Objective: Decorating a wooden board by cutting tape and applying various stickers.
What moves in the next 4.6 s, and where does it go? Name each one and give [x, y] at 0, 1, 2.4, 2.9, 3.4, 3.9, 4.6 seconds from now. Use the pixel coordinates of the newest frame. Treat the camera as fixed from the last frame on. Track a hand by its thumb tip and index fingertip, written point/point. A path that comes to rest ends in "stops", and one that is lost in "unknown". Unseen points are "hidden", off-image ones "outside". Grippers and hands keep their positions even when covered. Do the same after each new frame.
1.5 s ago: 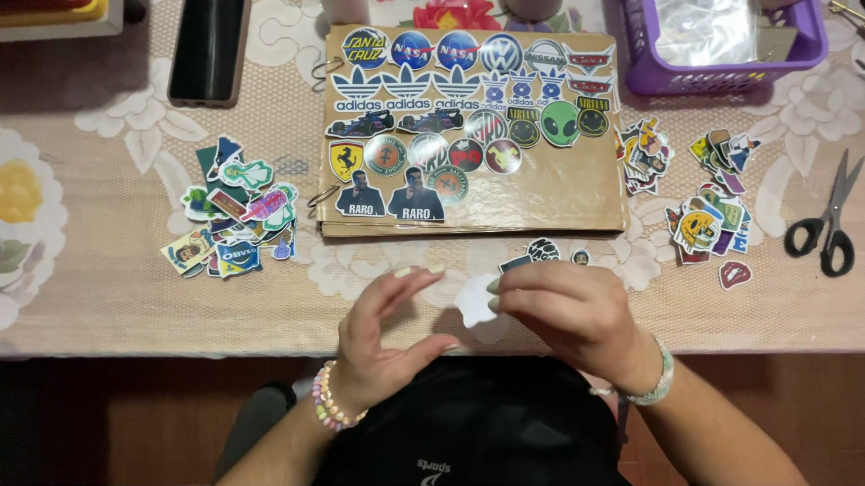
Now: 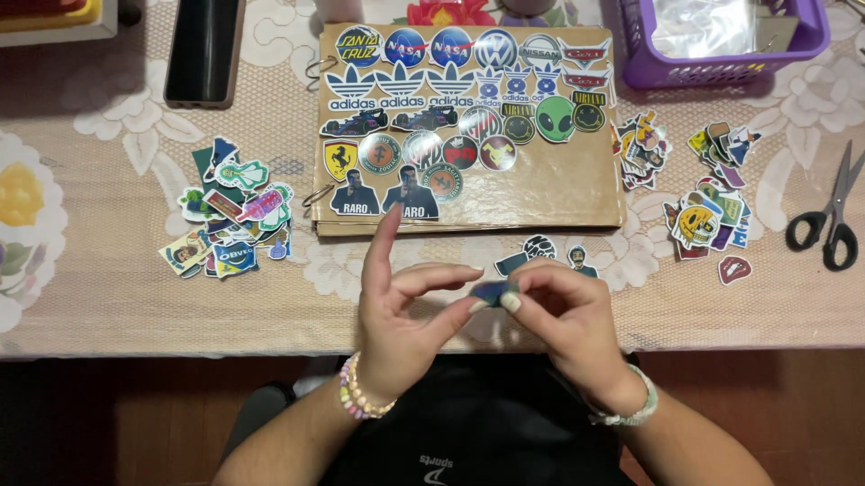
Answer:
round Earth sticker: [492, 292] [503, 276] [534, 154] [533, 143] stops
left hand: [481, 305]/[393, 213] [490, 294]/[435, 208] [479, 282]/[441, 201] [464, 299]/[456, 204] [485, 354]/[513, 259] [524, 303]/[500, 200] [530, 299]/[540, 262]
right hand: [506, 299]/[511, 299] [536, 279]/[532, 267] [540, 149]/[551, 122] [548, 162]/[530, 157] [553, 299]/[521, 258] [614, 254]/[603, 236] [556, 284]/[569, 227]

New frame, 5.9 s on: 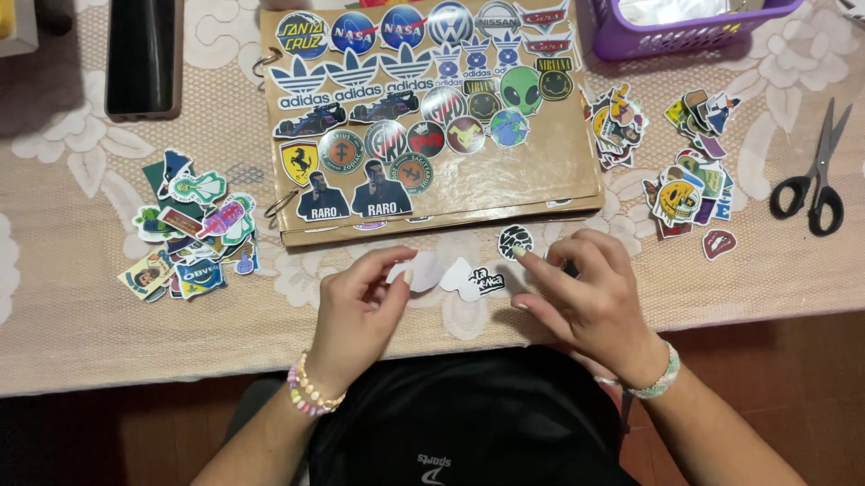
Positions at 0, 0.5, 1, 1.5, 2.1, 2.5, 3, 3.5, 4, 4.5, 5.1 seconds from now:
round black-and-white lettered sticker: [515, 243] [512, 246] [525, 290] [527, 319] [517, 318] [494, 323] [440, 315] [382, 323] [346, 153] hidden hidden
red cherry skull sticker with white back: [420, 271] [398, 273] stops
left hand: [402, 276]/[409, 251] [486, 268]/[495, 236] [506, 296]/[514, 292] [501, 328]/[507, 319] [487, 334]/[495, 322] [465, 333]/[467, 322] [412, 334]/[412, 322] [354, 338]/[348, 334] [333, 202]/[208, 77] [338, 209]/[265, 89] [338, 210]/[267, 89]
right hand: [519, 290]/[525, 255] [514, 263]/[543, 203] [525, 302]/[535, 281] [530, 328]/[530, 315] [529, 308]/[517, 314] [505, 312]/[492, 317] [444, 318]/[435, 311] [390, 328]/[378, 306] [350, 168]/[337, 144] [354, 144]/[358, 127] [348, 132]/[348, 129]

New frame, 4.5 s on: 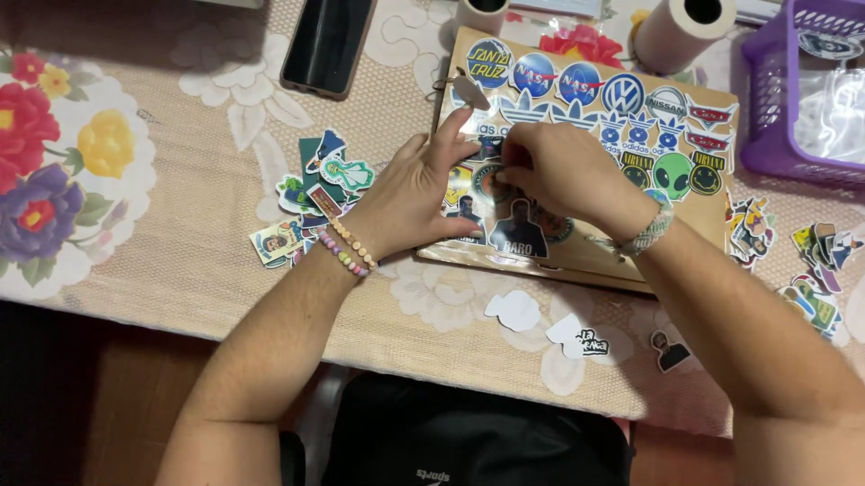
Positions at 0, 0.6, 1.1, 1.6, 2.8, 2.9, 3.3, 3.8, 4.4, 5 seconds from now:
round black-and-white lettered sticker: hidden hidden hidden hidden [472, 166] [474, 151] [487, 175] [499, 179] [493, 204] [488, 202]
left hand: [476, 233]/[467, 109] [478, 235]/[468, 110] [479, 234]/[466, 107] [479, 233]/[463, 106] [429, 154]/[442, 139] [437, 154]/[452, 127] [466, 182]/[477, 179] [469, 208]/[478, 183] [462, 243]/[463, 195] [465, 234]/[469, 184]
right hand: [508, 177]/[515, 161] [514, 166]/[510, 163] [515, 156]/[514, 150] [512, 168]/[511, 146] [505, 173]/[477, 172] [500, 174]/[481, 160] [495, 173]/[495, 156] [511, 172]/[507, 158] [502, 191]/[491, 157] [504, 211]/[494, 222]

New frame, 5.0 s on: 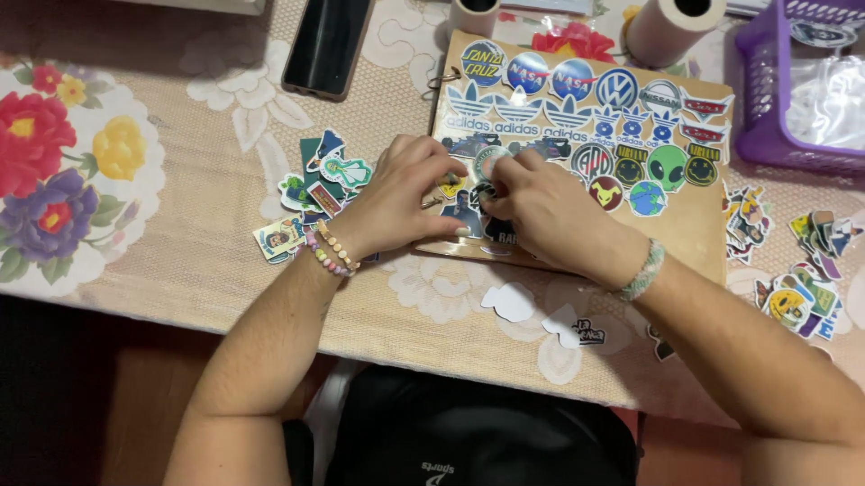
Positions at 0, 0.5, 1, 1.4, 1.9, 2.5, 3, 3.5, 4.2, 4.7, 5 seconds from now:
small piece of tape: hidden hidden hidden hidden hidden [811, 215] [765, 246] [729, 305] [765, 304] [736, 299] [741, 302]
left hand: [461, 228]/[463, 180] [451, 161]/[449, 159] [747, 129]/[735, 135] [746, 98]/[725, 108] [756, 87]/[738, 93] [778, 222]/[774, 208] [709, 259]/[719, 235] [773, 337]/[765, 376] [797, 341]/[767, 349] [764, 315]/[768, 342] [788, 329]/[774, 344]
right hand: [499, 206]/[490, 217] [577, 254]/[568, 217] [842, 257]/outside [780, 184]/[795, 148] [763, 177]/[778, 142] outside/[842, 206] [828, 266]/[821, 266] [758, 328]/[759, 335] [775, 285]/[741, 266] [757, 311]/[749, 309] [754, 311]/[744, 309]

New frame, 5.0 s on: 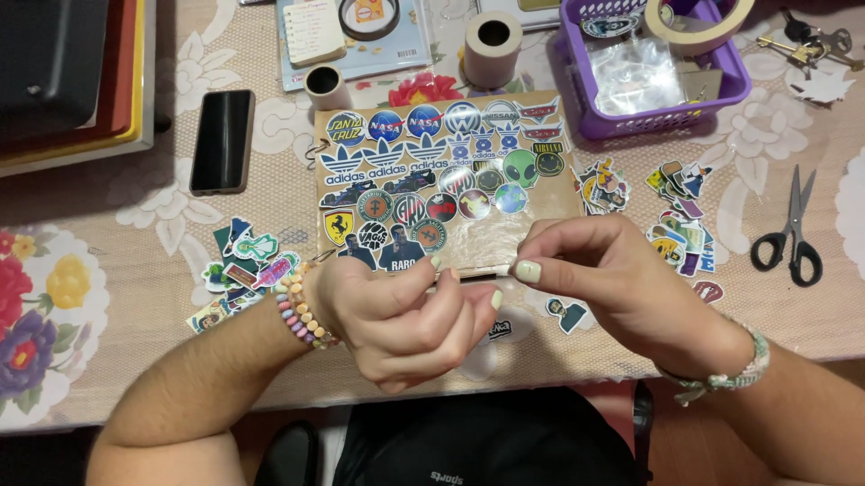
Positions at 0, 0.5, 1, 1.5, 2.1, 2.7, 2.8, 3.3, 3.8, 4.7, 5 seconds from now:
red cherry skull sticker with white back: [425, 316] [425, 316] [425, 316] [425, 316] [425, 316] [425, 316] [425, 316] [425, 316] [418, 323] [470, 338] [554, 223]
small piece of tape: [487, 271] [489, 273] [496, 272] [503, 272] [507, 285] [519, 306] [509, 311] [427, 319] hidden hidden hidden
left hand: [485, 285]/[492, 299] [479, 318]/[486, 305] [482, 321]/[486, 300] [493, 286]/[474, 220] [495, 291]/[474, 224] [494, 325]/[507, 276] [493, 351]/[506, 281] [360, 336]/[363, 292] [381, 366]/[366, 315] [458, 335]/[458, 334] [469, 280]/[462, 248]
right hand: [520, 274]/[520, 275] [525, 254]/[509, 253] [513, 273]/[512, 274] [513, 273]/[514, 271] [524, 298]/[521, 286] [523, 325]/[531, 305] [514, 327]/[518, 314] [433, 371]/[435, 324] [426, 355]/[427, 328] [483, 343]/[484, 335] [561, 227]/[578, 212]

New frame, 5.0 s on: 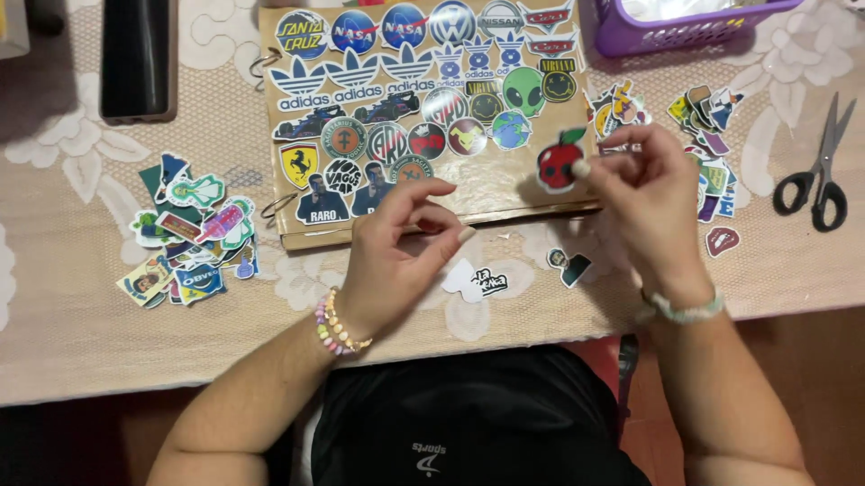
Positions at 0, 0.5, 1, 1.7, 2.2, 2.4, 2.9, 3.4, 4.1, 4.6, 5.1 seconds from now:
red cherry skull sticker with white back: [560, 163] [554, 123] [551, 126] [451, 172] [444, 173] [442, 172] [441, 172] [444, 172] [447, 170] [455, 173] [455, 173]
left hand: [464, 234]/[456, 195] [452, 233]/[451, 191] [470, 285]/[465, 284] [396, 250]/[396, 239] [396, 247]/[398, 237] [396, 247]/[398, 237] [397, 245]/[397, 237] [417, 269]/[401, 192] [428, 291]/[405, 193] [393, 246]/[374, 190] [477, 82]/[481, 94]
right hand: [571, 168]/[592, 149] [567, 125]/[584, 117] [561, 130]/[577, 126] [465, 177]/[466, 167] [457, 177]/[458, 167] [454, 175]/[455, 166] [460, 192]/[451, 181] [456, 190]/[455, 194] [462, 195]/[462, 197] [625, 201]/[622, 192] [643, 45]/[648, 28]

